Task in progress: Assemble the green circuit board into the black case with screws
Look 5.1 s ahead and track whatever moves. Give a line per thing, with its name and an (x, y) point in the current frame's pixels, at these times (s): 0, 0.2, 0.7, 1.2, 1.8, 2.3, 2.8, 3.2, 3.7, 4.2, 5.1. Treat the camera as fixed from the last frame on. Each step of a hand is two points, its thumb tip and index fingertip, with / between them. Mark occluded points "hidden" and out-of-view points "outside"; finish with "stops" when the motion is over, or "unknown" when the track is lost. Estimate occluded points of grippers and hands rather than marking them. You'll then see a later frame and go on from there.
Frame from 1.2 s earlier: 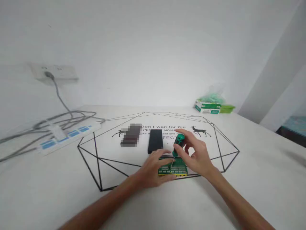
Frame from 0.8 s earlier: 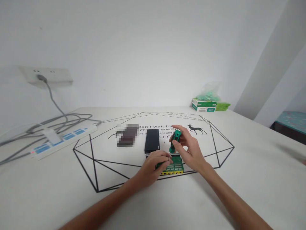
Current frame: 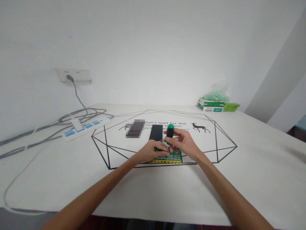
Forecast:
green and black screwdriver: (169, 136) (170, 136) (169, 136) (169, 136) (167, 137) (168, 138) (169, 137) (166, 135) (164, 134) stops
green circuit board with yellow ports: (167, 156) (167, 157) (167, 157) (167, 156) (168, 156) (167, 157) (167, 156) (167, 155) (162, 152) stops
left hand: (170, 156)/(170, 156) (170, 156)/(171, 157) (170, 154)/(170, 156) (169, 154)/(169, 157) (168, 154)/(170, 156) (168, 155)/(170, 155) (166, 166)/(170, 150) (164, 163)/(167, 151) (161, 159)/(164, 149) (162, 149)/(166, 148) (163, 148)/(164, 149)
right hand: (164, 139)/(163, 136) (164, 140)/(164, 138) (162, 140)/(164, 143) (160, 143)/(162, 146) (161, 142)/(162, 146) (162, 143)/(163, 143) (163, 143)/(164, 135) (163, 142)/(162, 130) (160, 134)/(165, 130) (169, 134)/(163, 132) (163, 136)/(158, 132)

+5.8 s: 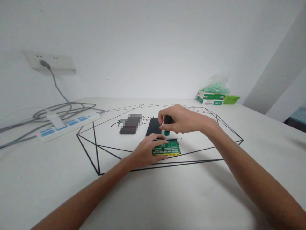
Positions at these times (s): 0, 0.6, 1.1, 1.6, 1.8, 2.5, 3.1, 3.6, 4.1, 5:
left hand: (166, 157)/(169, 143) (169, 154)/(169, 143) (164, 143)/(166, 147) (165, 144)/(167, 145) stops
right hand: (164, 127)/(164, 128) (161, 123)/(161, 114) (165, 124)/(164, 111) (160, 127)/(162, 109) (158, 125)/(163, 112) (156, 128)/(163, 127) (154, 132)/(159, 128) stops

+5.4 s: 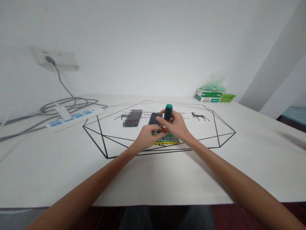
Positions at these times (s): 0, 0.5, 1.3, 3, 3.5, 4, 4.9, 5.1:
green and black screwdriver: (167, 117) (171, 113) (186, 104) (198, 104) (179, 112) (178, 112) (174, 113) (175, 113)
left hand: (166, 134)/(167, 134) (164, 131)/(167, 130) (165, 135)/(167, 136) (165, 120)/(166, 122) (164, 134)/(160, 131) (165, 136)/(160, 132) (169, 146)/(167, 132) (169, 146)/(168, 133)
right hand: (157, 118)/(159, 115) (161, 112)/(163, 113) (179, 96)/(180, 102) (188, 98)/(191, 107) (169, 109)/(177, 116) (169, 110)/(176, 116) (164, 114)/(173, 118) (164, 113)/(175, 118)

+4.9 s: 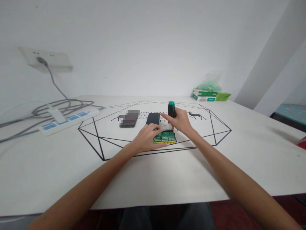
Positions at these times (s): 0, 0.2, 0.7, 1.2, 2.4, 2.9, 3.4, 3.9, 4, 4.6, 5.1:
left hand: (167, 146)/(164, 132) (167, 146)/(165, 133) (167, 146)/(166, 133) (167, 147)/(168, 132) (173, 131)/(174, 133) stops
right hand: (161, 114)/(170, 118) (161, 113)/(171, 118) (163, 115)/(167, 116) (166, 125)/(164, 115) (161, 114)/(164, 117) (160, 116)/(163, 119) (161, 119)/(164, 121) (161, 118)/(164, 120) (160, 117)/(164, 120) (160, 118)/(163, 120) (161, 115)/(165, 118)

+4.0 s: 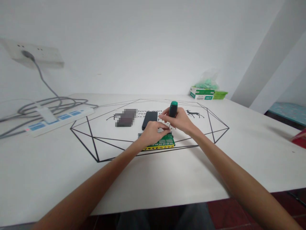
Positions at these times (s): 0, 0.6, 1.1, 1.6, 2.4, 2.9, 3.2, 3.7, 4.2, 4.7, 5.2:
right hand: (158, 116)/(162, 119) (158, 116)/(161, 119) (159, 113)/(163, 117) (159, 114)/(162, 117) (159, 114)/(163, 117) (159, 113)/(164, 116) (160, 114)/(164, 116) (159, 114)/(164, 116) (159, 114)/(163, 116) (160, 113)/(164, 115) (163, 110)/(166, 114)

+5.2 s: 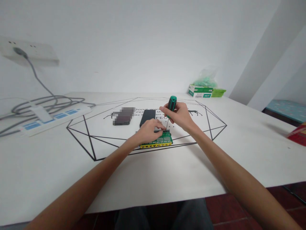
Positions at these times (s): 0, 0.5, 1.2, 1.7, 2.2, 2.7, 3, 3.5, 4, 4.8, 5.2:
green and black screwdriver: (170, 109) (170, 108) (169, 109) (170, 109) (171, 108) (195, 98) (207, 98) (169, 101) (147, 112) stops
left hand: (162, 131)/(167, 131) (162, 132)/(166, 133) (163, 132)/(166, 133) (162, 132)/(166, 132) (166, 133)/(166, 133) (175, 123)/(174, 125) (178, 123)/(175, 125) (130, 120)/(130, 123) (143, 129)/(140, 134) (144, 130)/(143, 134) (142, 134)/(143, 135)
right hand: (160, 107)/(164, 112) (159, 108)/(163, 112) (159, 109)/(163, 114) (159, 108)/(164, 113) (159, 106)/(164, 111) (189, 92)/(191, 99) (201, 91)/(199, 100) (159, 95)/(166, 109) (135, 109)/(150, 118) (136, 108)/(149, 118) (137, 107)/(151, 118)

